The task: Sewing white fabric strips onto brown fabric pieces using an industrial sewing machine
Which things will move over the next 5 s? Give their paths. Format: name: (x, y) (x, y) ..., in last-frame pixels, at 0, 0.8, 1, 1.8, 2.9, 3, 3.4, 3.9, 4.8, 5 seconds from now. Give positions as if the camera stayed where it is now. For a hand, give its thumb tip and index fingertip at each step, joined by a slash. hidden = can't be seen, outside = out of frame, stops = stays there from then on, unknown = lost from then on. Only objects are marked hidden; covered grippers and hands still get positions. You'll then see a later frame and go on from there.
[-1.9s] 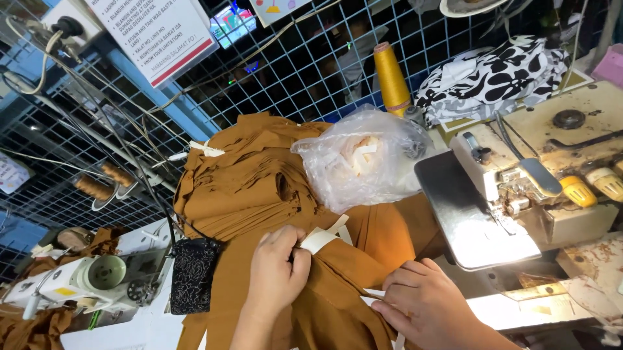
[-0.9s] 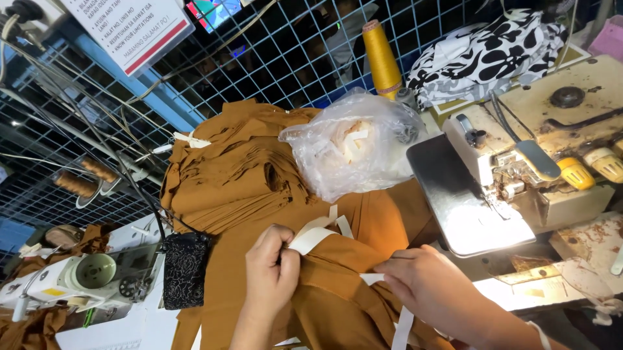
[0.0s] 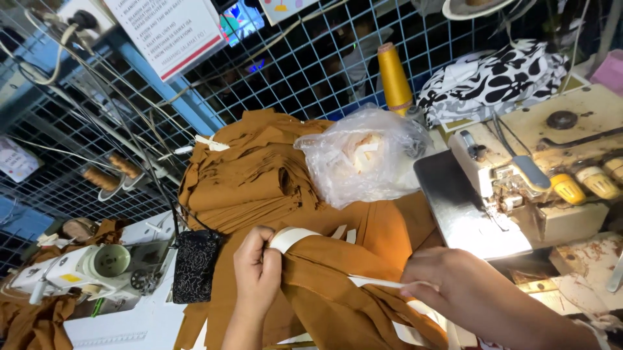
brown fabric pieces with white strips: (331, 292) (319, 302) (320, 287) (328, 282) (332, 285) (332, 284) (333, 283) (334, 281) (308, 286) (313, 308)
left hand: (270, 250)/(276, 250) (255, 265)/(259, 255) (284, 223)/(283, 223) (301, 222)/(301, 219) (301, 223)/(300, 220) (301, 222)/(301, 219) (300, 223)/(300, 219) (295, 222)/(298, 217) (233, 228)/(241, 229) (215, 251)/(226, 250)
right hand: (401, 287)/(412, 296) (453, 308)/(417, 299) (421, 258)/(392, 244) (395, 300)/(395, 291) (390, 307)/(380, 297) (392, 298)/(383, 295) (381, 288)/(388, 289) (384, 289)/(393, 281) (397, 302)/(398, 305) (423, 324)/(429, 324)

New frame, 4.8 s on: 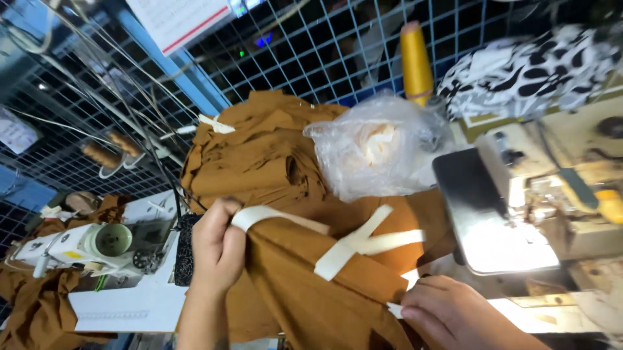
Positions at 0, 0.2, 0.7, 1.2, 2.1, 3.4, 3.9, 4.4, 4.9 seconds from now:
brown fabric pieces with white strips: (311, 290) (316, 316) (333, 343) (346, 344) (365, 330) (340, 248) (337, 258) (334, 267) (323, 279)
left hand: (234, 225)/(242, 226) (212, 254)/(224, 254) (235, 276)/(242, 269) (244, 282)/(254, 279) (275, 273)/(283, 262) (325, 198)/(322, 197) unknown
right hand: (405, 311)/(405, 312) (431, 335)/(437, 334) outside outside outside (605, 336)/(585, 320) outside outside (368, 321)/(385, 311)

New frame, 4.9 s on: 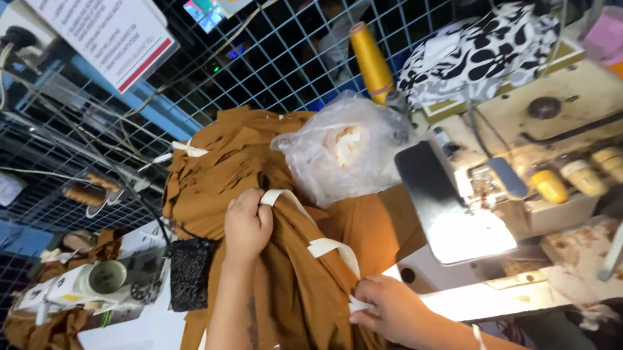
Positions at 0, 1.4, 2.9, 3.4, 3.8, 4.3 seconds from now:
brown fabric pieces with white strips: (302, 287) (349, 349) (398, 339) outside (400, 324) (287, 278)
left hand: (259, 207)/(265, 204) (218, 334)/(227, 332) outside outside outside (144, 257)/(143, 273)
right hand: (351, 319)/(367, 307) outside outside outside outside (294, 294)/(294, 295)

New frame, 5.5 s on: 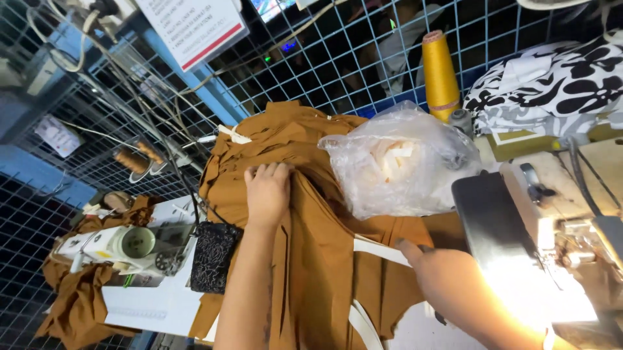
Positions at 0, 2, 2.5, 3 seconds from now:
right hand: (442, 280)/(404, 245) outside unknown

